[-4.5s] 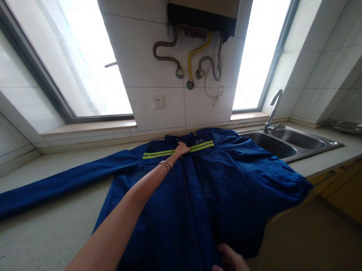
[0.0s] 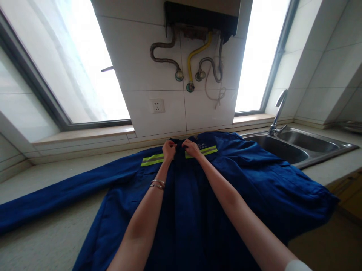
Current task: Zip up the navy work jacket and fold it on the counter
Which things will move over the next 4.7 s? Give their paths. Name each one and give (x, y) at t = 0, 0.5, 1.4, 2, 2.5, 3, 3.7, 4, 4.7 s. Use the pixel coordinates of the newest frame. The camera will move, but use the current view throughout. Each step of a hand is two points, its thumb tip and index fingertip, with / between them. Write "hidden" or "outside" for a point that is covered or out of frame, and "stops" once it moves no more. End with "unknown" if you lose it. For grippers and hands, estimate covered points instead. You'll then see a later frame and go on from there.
navy work jacket with yellow stripes: (182, 196) (182, 196) (182, 196) (182, 196) (182, 196) (182, 196) (182, 192) (181, 189) (182, 186)
left hand: (176, 145)/(174, 144) (178, 146)/(175, 145) (178, 146)/(175, 145) (182, 147)/(178, 145) (181, 148)/(177, 146) (180, 149)/(178, 147) (178, 155)/(169, 152) (177, 152)/(169, 149) (173, 148)/(170, 146)
right hand: (185, 148)/(182, 148) (183, 148)/(183, 148) (182, 147)/(181, 145) (182, 147)/(182, 146) (182, 148)/(181, 147) (182, 148)/(181, 147) (180, 159)/(184, 152) (179, 155)/(184, 149) (178, 150)/(182, 145)

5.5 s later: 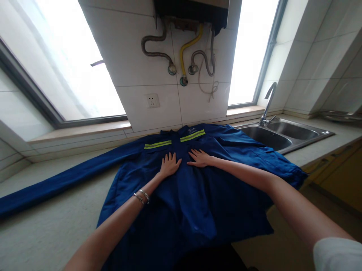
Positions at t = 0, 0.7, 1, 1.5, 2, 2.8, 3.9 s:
left hand: (181, 159)/(174, 153) (178, 231)/(186, 197) (128, 264)/(158, 223) (169, 257)/(160, 254) (177, 221)/(184, 224) (191, 215)/(198, 207) (189, 213)/(199, 213)
right hand: (188, 163)/(189, 152) (206, 255)/(195, 212) (211, 225)/(200, 216) (210, 224)/(200, 219) (206, 210)/(197, 203) (201, 209)/(198, 198) (203, 214)/(196, 208)

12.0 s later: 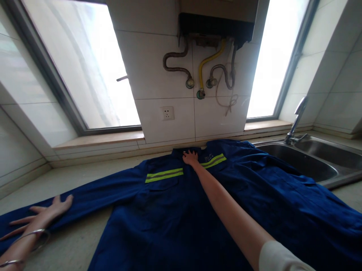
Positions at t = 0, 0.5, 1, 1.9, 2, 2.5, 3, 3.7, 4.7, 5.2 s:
navy work jacket with yellow stripes: (192, 206) (192, 206) (191, 200) stops
right hand: (184, 156)/(184, 153) (197, 144)/(195, 143) (205, 152)/(203, 151) (206, 150)/(205, 149) (207, 150)/(206, 149) (203, 148)/(201, 146) (202, 149)/(202, 148) unknown

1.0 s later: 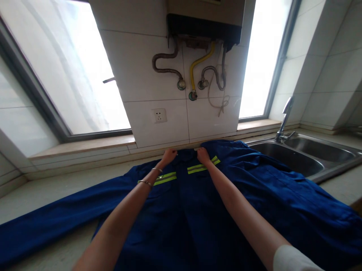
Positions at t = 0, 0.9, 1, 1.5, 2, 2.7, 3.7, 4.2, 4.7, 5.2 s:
left hand: (176, 152)/(177, 155) (190, 151)/(191, 150) (191, 154)/(191, 151) (189, 155)/(192, 153) unknown

